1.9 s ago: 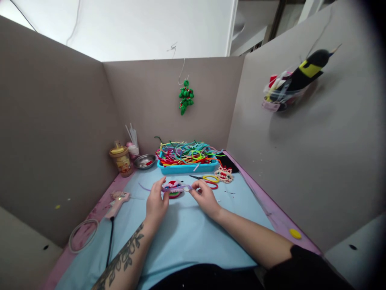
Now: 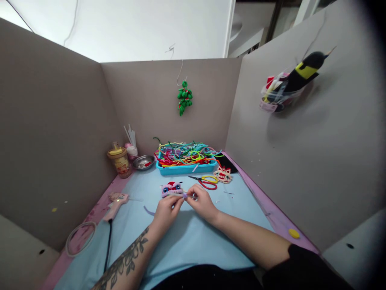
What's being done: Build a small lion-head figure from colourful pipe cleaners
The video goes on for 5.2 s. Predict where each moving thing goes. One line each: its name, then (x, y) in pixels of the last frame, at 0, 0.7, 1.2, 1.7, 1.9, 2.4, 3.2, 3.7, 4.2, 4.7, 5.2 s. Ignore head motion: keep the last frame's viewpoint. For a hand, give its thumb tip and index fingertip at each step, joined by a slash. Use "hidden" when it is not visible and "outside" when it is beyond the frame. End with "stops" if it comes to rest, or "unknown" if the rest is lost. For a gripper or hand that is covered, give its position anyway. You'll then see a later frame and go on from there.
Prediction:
right hand: (187, 196)/(188, 197) (184, 200)/(184, 200) (185, 202)/(186, 206) (186, 196)/(188, 197) (185, 197)/(188, 197) (185, 196)/(189, 197) (185, 196)/(186, 205) (185, 198)/(187, 198) (185, 199)/(189, 195) (186, 196)/(190, 196) (188, 197)/(192, 201)

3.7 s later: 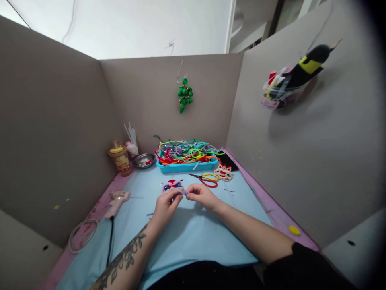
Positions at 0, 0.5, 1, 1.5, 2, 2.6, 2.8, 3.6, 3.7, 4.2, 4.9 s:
left hand: (182, 195)/(184, 194) (182, 196)/(185, 194) (182, 197)/(186, 194) (183, 198)/(185, 196) (183, 199)/(186, 198) (181, 197)/(183, 192) (181, 196)/(184, 193) (184, 200)/(188, 196) (184, 200)/(188, 197) (185, 201)/(187, 197) (186, 203)/(187, 203)

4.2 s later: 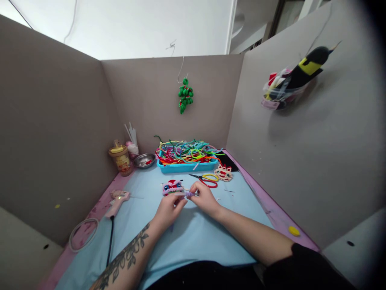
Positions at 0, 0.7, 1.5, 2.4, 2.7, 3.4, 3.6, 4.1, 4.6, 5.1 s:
left hand: (185, 201)/(187, 197) (186, 203)/(188, 203) (184, 199)/(186, 196) (186, 201)/(189, 199) (185, 200)/(187, 196) (186, 201)/(190, 200) (186, 201)/(188, 194) (183, 199)/(186, 201) (184, 200)/(188, 204) (185, 201)/(188, 206)
right hand: (188, 195)/(192, 195) (187, 196)/(187, 203) (189, 188)/(191, 191) (191, 190)/(195, 191) (189, 193)/(193, 195) (189, 200)/(188, 207) (188, 199)/(189, 204) (190, 194)/(189, 194) (189, 194)/(192, 195) (188, 196)/(192, 195)

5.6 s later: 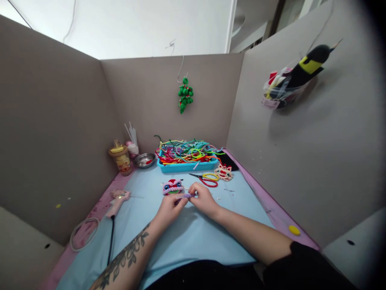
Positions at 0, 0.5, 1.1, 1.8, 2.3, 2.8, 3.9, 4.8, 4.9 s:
light purple pipe cleaner: (187, 196) (188, 199) (187, 188) (188, 190) (188, 191) stops
left hand: (186, 199)/(189, 200) (185, 200)/(188, 203) (180, 195)/(185, 191) (185, 199)/(190, 195) (185, 199)/(188, 195) (183, 196)/(183, 194) (184, 197)/(186, 195) (183, 196)/(184, 190) (183, 196)/(182, 188)
right hand: (189, 196)/(192, 197) (188, 195)/(189, 205) (190, 187)/(192, 192) (190, 190)/(193, 190) (191, 192)/(194, 191) (187, 196)/(186, 194) (191, 190)/(192, 192) (190, 192)/(191, 192) (189, 193)/(191, 194)

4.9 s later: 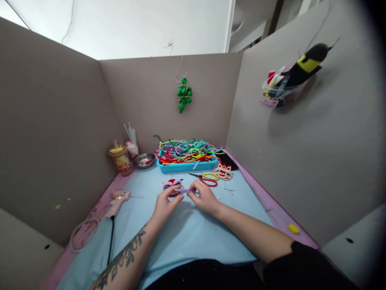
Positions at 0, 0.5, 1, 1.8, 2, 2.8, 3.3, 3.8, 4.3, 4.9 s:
right hand: (189, 193)/(191, 193) (186, 195)/(186, 200) (189, 188)/(191, 195) (190, 191)/(191, 192) (190, 192)/(193, 194) (189, 194)/(185, 195) (190, 190)/(189, 195) stops

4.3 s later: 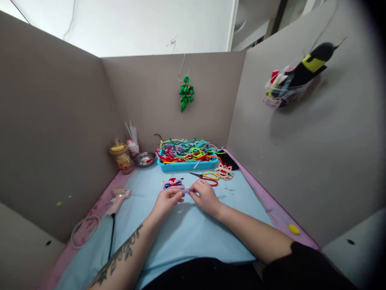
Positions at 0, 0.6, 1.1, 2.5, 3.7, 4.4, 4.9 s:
left hand: (184, 192)/(184, 193) (185, 196)/(183, 189) (181, 194)/(183, 189) (175, 190)/(176, 192) (173, 189)/(175, 190) (174, 189)/(175, 192) (173, 191)/(174, 197)

